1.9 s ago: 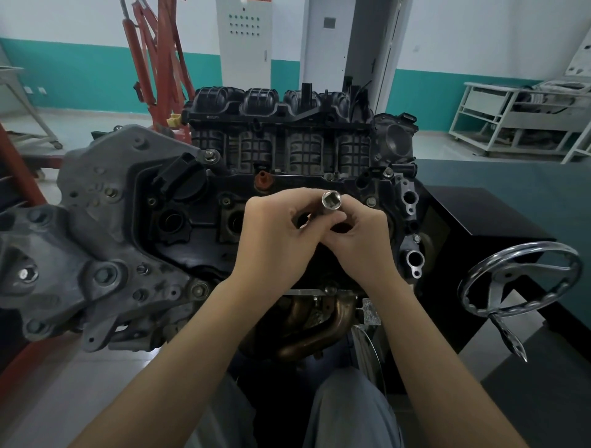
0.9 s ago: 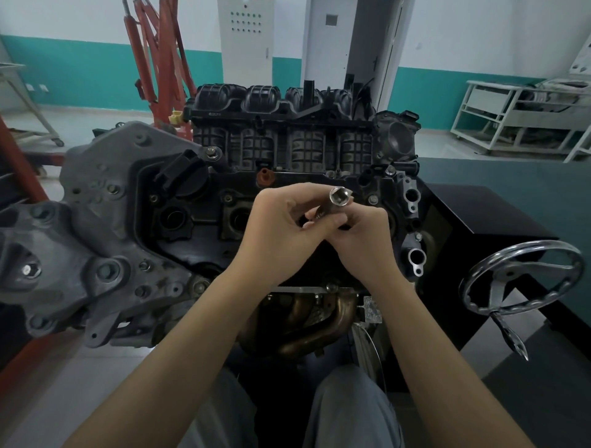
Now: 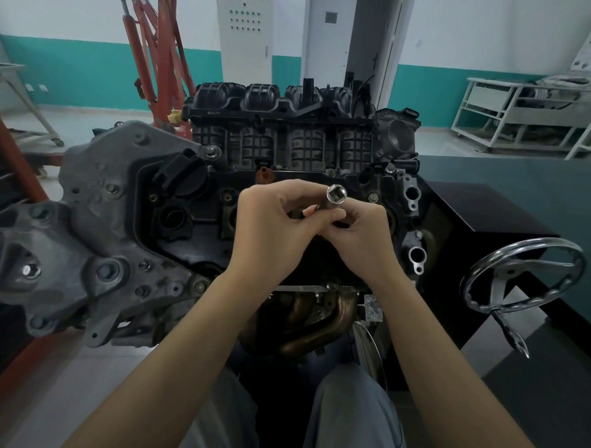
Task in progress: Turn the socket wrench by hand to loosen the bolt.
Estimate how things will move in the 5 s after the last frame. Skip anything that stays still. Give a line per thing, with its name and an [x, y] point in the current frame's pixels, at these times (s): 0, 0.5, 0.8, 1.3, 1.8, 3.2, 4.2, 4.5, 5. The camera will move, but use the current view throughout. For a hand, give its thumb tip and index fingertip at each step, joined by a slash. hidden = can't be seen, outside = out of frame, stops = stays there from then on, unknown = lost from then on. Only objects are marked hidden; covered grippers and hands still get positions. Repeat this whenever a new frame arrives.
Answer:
chrome socket wrench extension: [334, 196] [336, 195] [335, 208] [333, 199] [335, 202] [337, 199] [338, 210] [335, 207] [330, 205]
left hand: [338, 212]/[341, 189] [338, 210]/[343, 184] [349, 221]/[344, 192] [341, 210]/[344, 185] [337, 212]/[343, 184] [335, 214]/[347, 188] [344, 224]/[345, 201] [335, 219]/[348, 192] [340, 220]/[347, 193]

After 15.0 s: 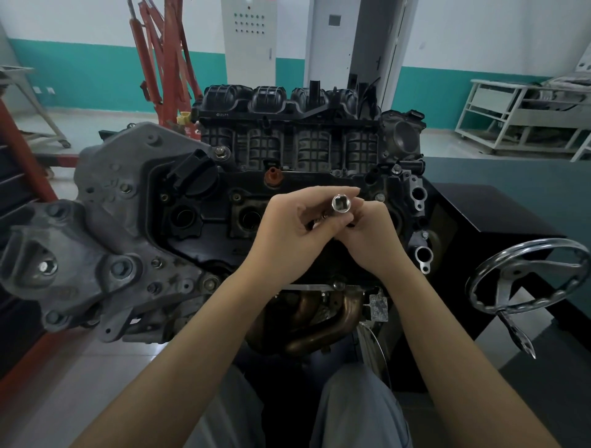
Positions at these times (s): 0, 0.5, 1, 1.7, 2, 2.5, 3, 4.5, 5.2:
left hand: [345, 217]/[355, 187] [346, 219]/[348, 191] [349, 219]/[347, 193] [344, 219]/[352, 191] [344, 211]/[350, 186] [341, 213]/[349, 187] [342, 216]/[348, 189] [344, 219]/[353, 197] [352, 222]/[353, 200]

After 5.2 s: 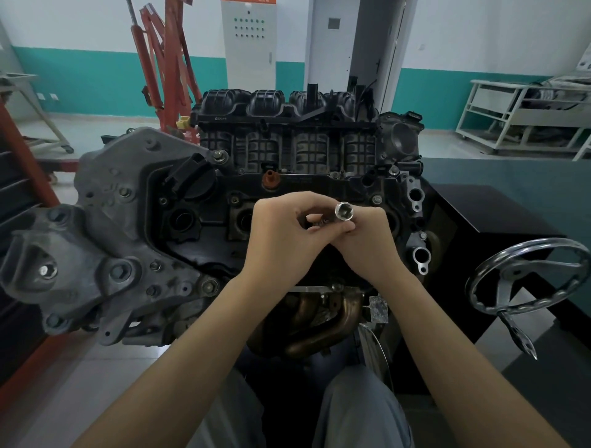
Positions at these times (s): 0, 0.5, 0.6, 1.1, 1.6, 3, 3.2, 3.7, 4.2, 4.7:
left hand: [348, 223]/[348, 201] [343, 218]/[346, 199] [339, 218]/[348, 198] [341, 220]/[352, 198] [345, 227]/[352, 204] [351, 228]/[351, 199] [346, 222]/[349, 196] [341, 218]/[347, 191] [345, 222]/[355, 191] [351, 221]/[356, 193]

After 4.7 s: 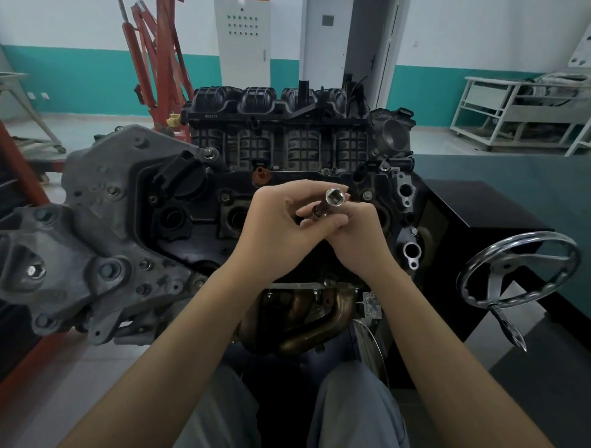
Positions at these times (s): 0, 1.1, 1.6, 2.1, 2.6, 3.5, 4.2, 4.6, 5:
left hand: [340, 216]/[344, 188] [333, 208]/[339, 183] [333, 215]/[342, 187] [336, 220]/[340, 195] [336, 217]/[334, 191] [336, 219]/[336, 197] [327, 215]/[336, 188] [330, 212]/[336, 187] [337, 217]/[338, 197]

